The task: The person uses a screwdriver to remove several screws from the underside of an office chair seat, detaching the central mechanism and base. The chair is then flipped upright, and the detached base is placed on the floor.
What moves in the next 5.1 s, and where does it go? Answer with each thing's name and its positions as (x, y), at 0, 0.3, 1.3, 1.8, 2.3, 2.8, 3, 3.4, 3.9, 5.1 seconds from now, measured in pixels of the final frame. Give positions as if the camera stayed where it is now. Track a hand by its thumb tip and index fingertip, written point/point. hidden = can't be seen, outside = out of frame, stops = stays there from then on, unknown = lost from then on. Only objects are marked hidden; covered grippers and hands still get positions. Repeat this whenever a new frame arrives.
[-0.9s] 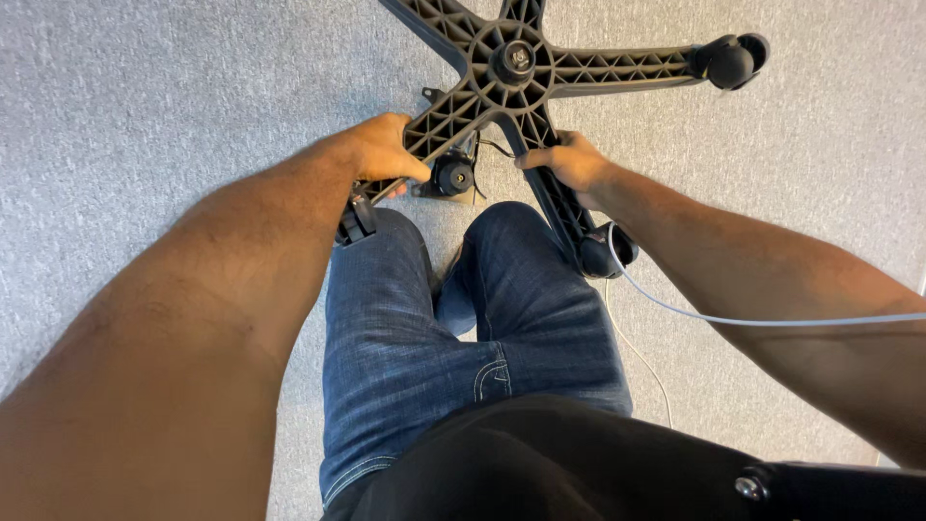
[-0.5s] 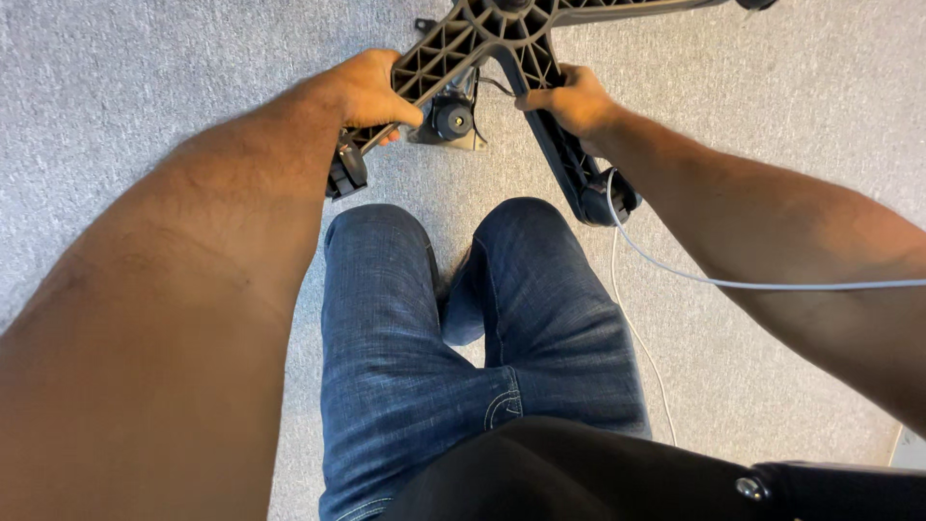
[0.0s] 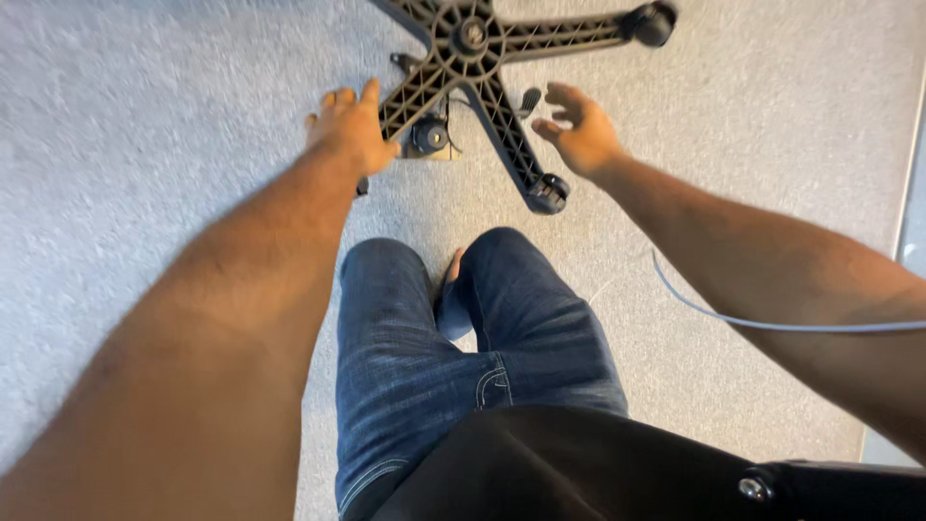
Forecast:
left hand: (399, 151)/(371, 81) (402, 168)/(361, 104) unknown
right hand: (534, 126)/(550, 88) (557, 75)/(564, 54) outside outside outside outside unknown

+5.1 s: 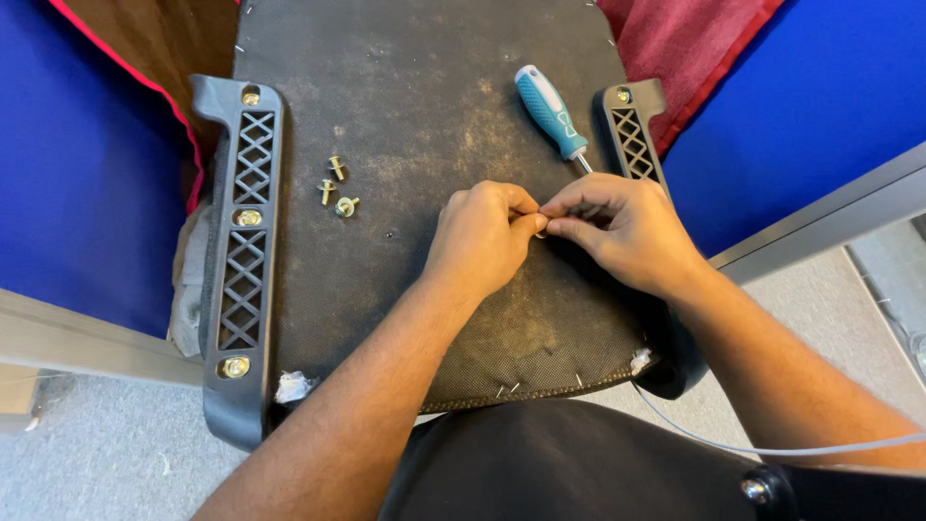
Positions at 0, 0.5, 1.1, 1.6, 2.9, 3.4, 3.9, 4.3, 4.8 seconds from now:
left hand: (539, 216)/(532, 214) (547, 220)/(535, 208) (519, 213)/(523, 191) (516, 212)/(518, 194) (519, 211)/(524, 195) (523, 212)/(526, 197) (528, 215)/(529, 204) stops
right hand: (551, 226)/(548, 212) (552, 236)/(553, 217) (530, 232)/(536, 212) (526, 234)/(537, 222) (533, 239)/(540, 225) stops

